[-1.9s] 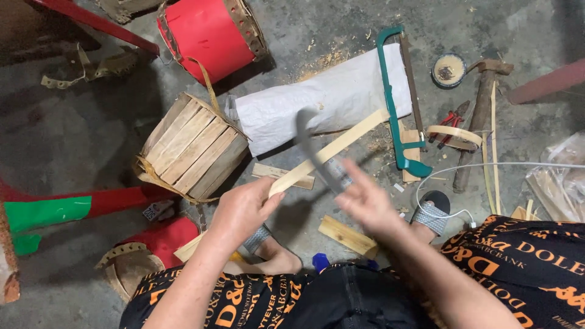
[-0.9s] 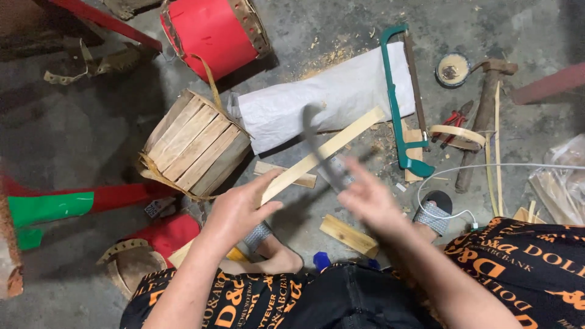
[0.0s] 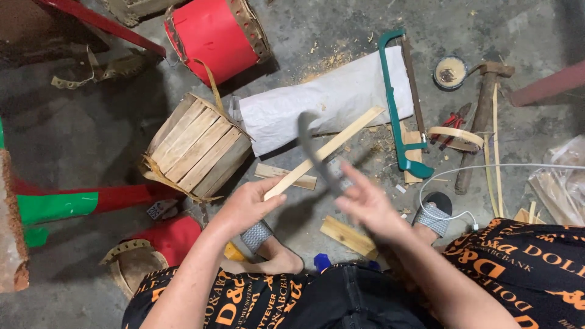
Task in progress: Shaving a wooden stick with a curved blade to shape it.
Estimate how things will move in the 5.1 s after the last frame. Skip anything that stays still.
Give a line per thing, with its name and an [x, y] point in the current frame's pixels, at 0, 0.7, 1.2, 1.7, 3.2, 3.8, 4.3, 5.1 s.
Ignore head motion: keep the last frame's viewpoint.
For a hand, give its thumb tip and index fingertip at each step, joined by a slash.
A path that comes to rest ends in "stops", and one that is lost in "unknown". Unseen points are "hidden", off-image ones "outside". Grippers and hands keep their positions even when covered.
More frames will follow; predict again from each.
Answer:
flat pale bamboo strip: [294, 175] [278, 182] [268, 186] [279, 184] [270, 180] [255, 185] [278, 171] [258, 180]
curved billhook knife: [336, 190] [364, 173] [384, 163] [326, 196] [341, 187] [362, 173] [335, 195] [350, 186]
left hand: [285, 201]/[287, 179] [266, 208]/[272, 180] [256, 212]/[262, 184] [266, 203]/[273, 183] [258, 197]/[263, 183] [241, 197]/[244, 186] [255, 190]/[257, 185] [244, 192]/[244, 185]
right hand: [337, 201]/[344, 157] [361, 176]/[372, 140] [379, 164]/[393, 133] [324, 206]/[331, 162] [339, 194]/[341, 156] [359, 178]/[362, 146] [334, 202]/[335, 162] [346, 192]/[353, 153]

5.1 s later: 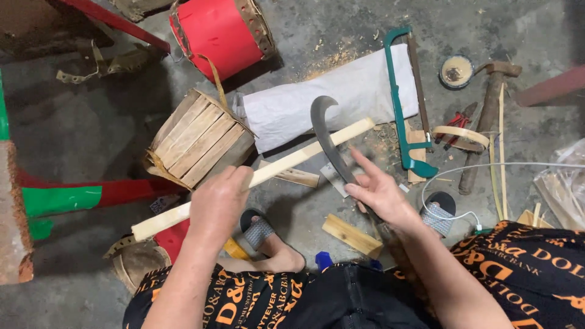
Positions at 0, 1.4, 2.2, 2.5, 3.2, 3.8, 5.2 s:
flat pale bamboo strip: [261, 175] [278, 171] [257, 177] [255, 176] [272, 182] [289, 179] [228, 184]
curved billhook knife: [352, 183] [342, 193] [368, 169] [347, 184] [369, 170] [352, 180] [367, 169]
left hand: [246, 188]/[246, 181] [284, 181]/[266, 176] [265, 187]/[250, 176] [263, 186]/[250, 174] [257, 184]/[260, 201] [292, 186]/[284, 174] [261, 159]/[256, 167]
right hand: [348, 189]/[356, 150] [337, 200]/[345, 156] [363, 171]/[379, 133] [341, 189]/[355, 145] [368, 178]/[367, 141] [352, 186]/[347, 160] [358, 174]/[362, 142]

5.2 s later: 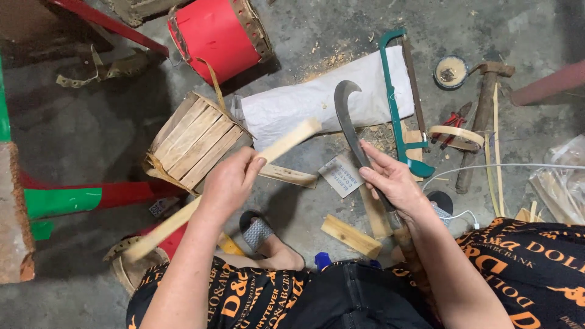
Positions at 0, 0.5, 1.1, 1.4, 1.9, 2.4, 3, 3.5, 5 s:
flat pale bamboo strip: [229, 183] [243, 144] [334, 193] [354, 155] [320, 146] [309, 158] [246, 182] [274, 173] [264, 162]
curved billhook knife: [367, 167] [359, 172] [366, 170] [362, 172] [325, 204] [324, 202] [369, 163] [304, 218] [354, 168]
left hand: [262, 159]/[257, 166] [224, 141]/[230, 130] [311, 215]/[327, 187] [320, 203]/[325, 182] [280, 171]/[289, 178] [275, 175]/[274, 190] [214, 192]/[214, 207] [253, 201]/[240, 199] [245, 188]/[250, 187]
right hand: [357, 172]/[361, 140] [353, 180]/[350, 156] [364, 176]/[356, 153] [361, 180]/[355, 153] [323, 207]/[324, 165] [314, 217]/[315, 171] [364, 168]/[366, 140] [297, 232]/[293, 198] [349, 179]/[348, 157]

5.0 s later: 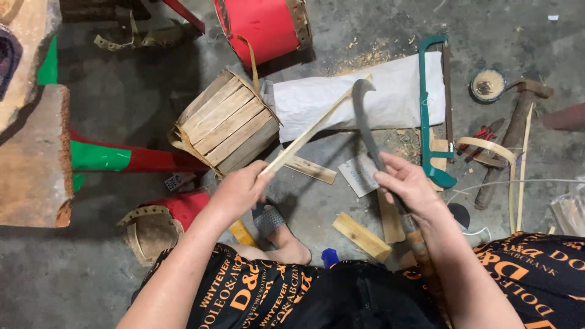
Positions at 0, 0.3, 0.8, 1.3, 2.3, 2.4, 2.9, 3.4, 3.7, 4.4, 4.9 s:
flat pale bamboo strip: [294, 148] [317, 148] [330, 151] [319, 157] [310, 165] [310, 162] [287, 145] [339, 142] [333, 144] [308, 158] [308, 161]
curved billhook knife: [382, 168] [369, 178] [337, 200] [366, 178] [389, 167] [368, 178] [392, 166] [325, 214] [358, 191] [365, 176] [382, 171]
left hand: [272, 171]/[275, 171] [283, 181]/[299, 173] [289, 192]/[295, 187] [280, 195]/[277, 193] [270, 198]/[273, 196] [270, 196]/[271, 195] [256, 168]/[260, 172] [281, 170]/[288, 180] [280, 165]/[288, 177] [259, 175]/[264, 191] [266, 183]/[273, 184]
right hand: [376, 178]/[377, 156] [364, 186]/[361, 161] [330, 217]/[328, 179] [362, 183]/[365, 153] [383, 173]/[385, 150] [362, 183]/[365, 151] [384, 173]/[385, 152] [321, 224]/[322, 192] [351, 199]/[351, 168] [363, 186]/[367, 158] [374, 177]/[377, 151]

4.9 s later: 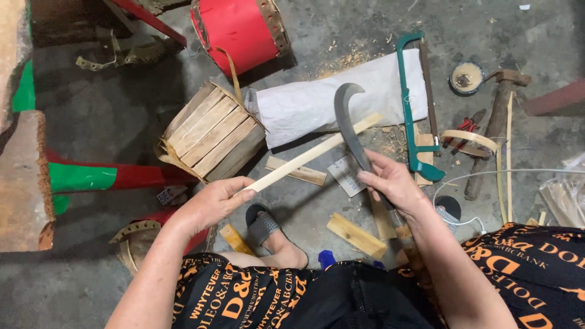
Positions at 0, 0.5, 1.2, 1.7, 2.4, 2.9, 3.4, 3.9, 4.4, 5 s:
flat pale bamboo strip: [292, 165] [286, 157] [293, 167] [288, 165] [285, 161] [310, 157] [322, 159] [328, 153] [328, 155] [325, 157]
curved billhook knife: [367, 169] [369, 165] [349, 181] [350, 184] [372, 173] [385, 168] [355, 181] [354, 183] [374, 167] [365, 174]
left hand: [253, 191]/[260, 191] [249, 188]/[253, 180] [255, 193]/[263, 185] [264, 188]/[260, 178] [260, 192]/[252, 181] [282, 195]/[276, 183] [296, 198]/[290, 185] stops
right hand: [360, 176]/[361, 150] [361, 174]/[364, 146] [343, 190]/[346, 156] [346, 192]/[349, 157] [360, 181]/[356, 158] [382, 157]/[359, 161] [351, 174]/[345, 210] [349, 175]/[341, 208] [368, 159]/[360, 187] [360, 165]/[351, 200]

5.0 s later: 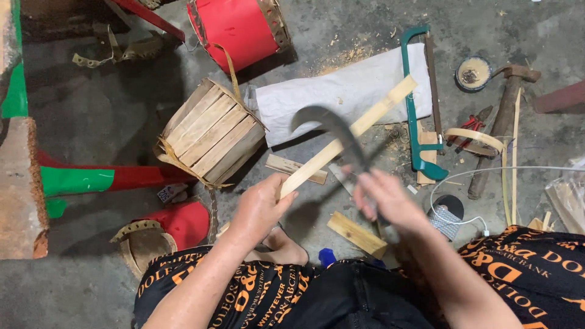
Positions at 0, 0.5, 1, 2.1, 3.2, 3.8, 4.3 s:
flat pale bamboo strip: [324, 157] [321, 152] [325, 149] [326, 149] [281, 180] stops
curved billhook knife: [364, 175] [362, 183] [346, 192] [366, 174] [386, 170] [404, 163] [402, 163]
left hand: [295, 196]/[289, 183] [291, 195]/[289, 183] [292, 197]/[291, 185] [295, 195]/[290, 181] [277, 184]/[275, 189] [268, 180]/[262, 194] [270, 181]/[262, 194]
right hand: [359, 166]/[350, 201] [356, 174]/[338, 189] [341, 190]/[325, 200] [363, 165]/[355, 199] [381, 169]/[375, 181] [395, 158]/[389, 182] [394, 157]/[388, 180]

